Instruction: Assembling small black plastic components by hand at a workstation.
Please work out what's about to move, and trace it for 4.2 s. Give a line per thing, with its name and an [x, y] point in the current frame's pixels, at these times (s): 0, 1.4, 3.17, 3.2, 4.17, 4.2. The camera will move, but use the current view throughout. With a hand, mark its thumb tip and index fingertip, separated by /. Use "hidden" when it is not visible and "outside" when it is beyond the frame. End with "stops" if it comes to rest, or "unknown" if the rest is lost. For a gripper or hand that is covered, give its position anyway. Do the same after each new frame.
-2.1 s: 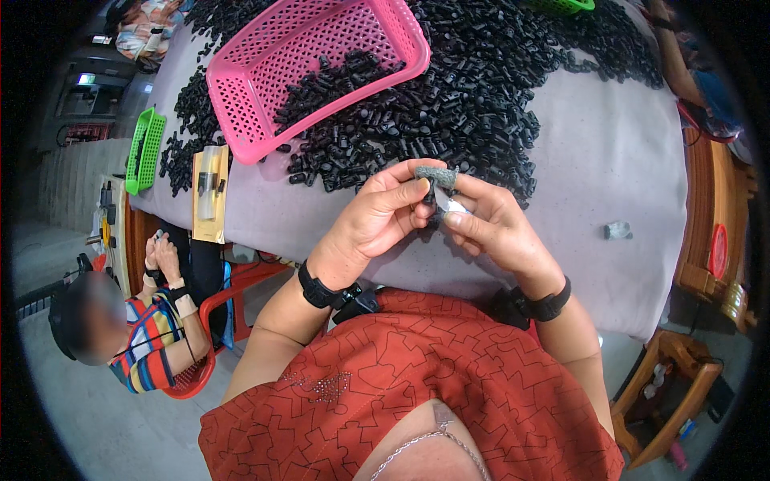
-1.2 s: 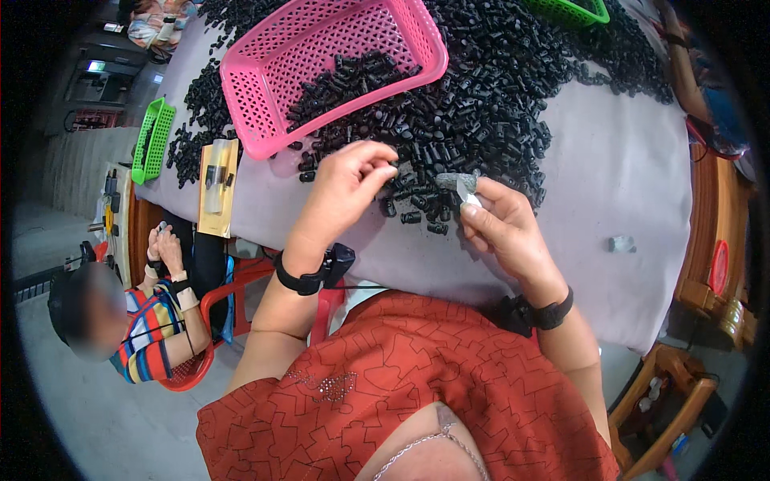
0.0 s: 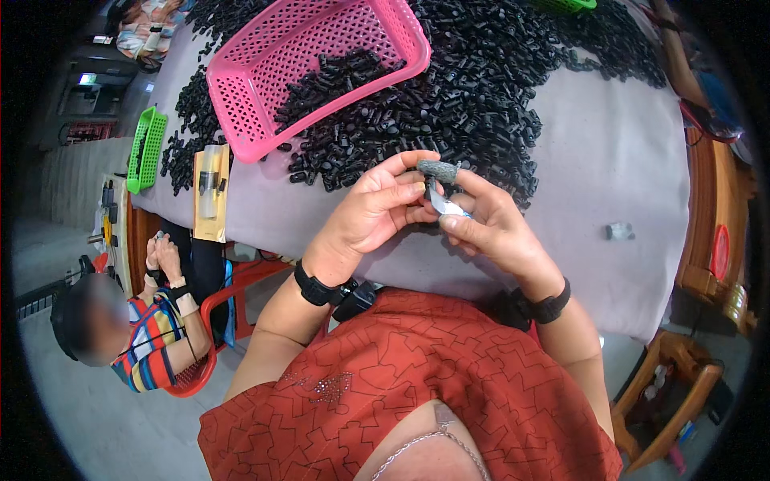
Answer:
left hand: [416, 181]/[434, 155] [416, 183]/[438, 161] [418, 188]/[442, 166] [418, 189]/[442, 167] [404, 170]/[418, 163] [406, 171]/[420, 164]
right hand: [444, 214]/[431, 172] [443, 223]/[430, 185] [445, 222]/[432, 196] [445, 221]/[431, 194] [450, 205]/[438, 172] [449, 206]/[438, 171]

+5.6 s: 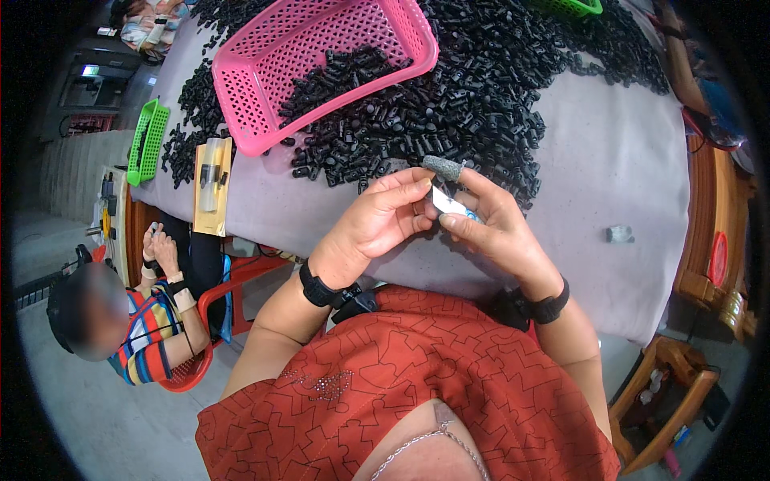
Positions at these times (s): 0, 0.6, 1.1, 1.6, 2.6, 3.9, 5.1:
small black plastic part: [437, 183] [437, 187] [433, 196] [366, 119] hidden hidden hidden
small black plastic part: hidden hidden hidden hidden [364, 185] [420, 189] [426, 197]
left hand: [418, 181]/[437, 175] [417, 184]/[436, 187] [420, 183]/[435, 189] [349, 124]/[368, 119] [367, 189]/[363, 174] [409, 179]/[425, 160] [412, 189]/[432, 170]
right hand: [444, 216]/[436, 169] [442, 219]/[433, 189] [448, 213]/[433, 185] [452, 206]/[440, 186] [451, 206]/[440, 195] [442, 228]/[431, 178] [436, 231]/[424, 183]

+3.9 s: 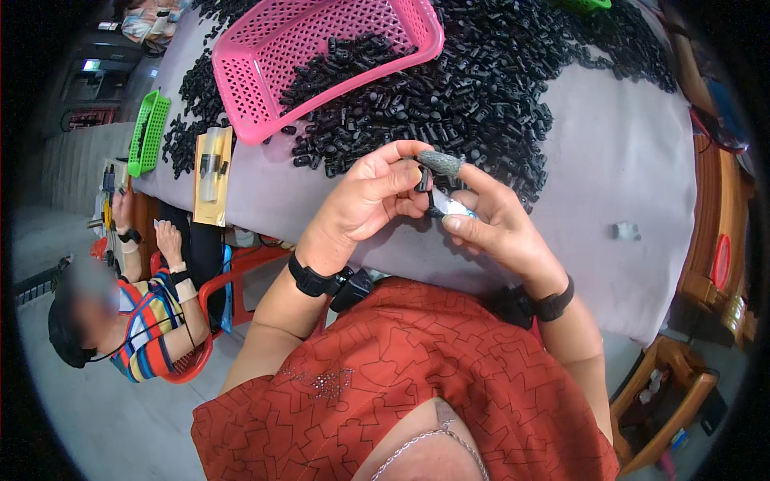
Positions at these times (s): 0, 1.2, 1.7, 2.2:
right hand: [446, 219]/[435, 168] [440, 222]/[428, 173] [447, 206]/[435, 183] [446, 209]/[443, 208]

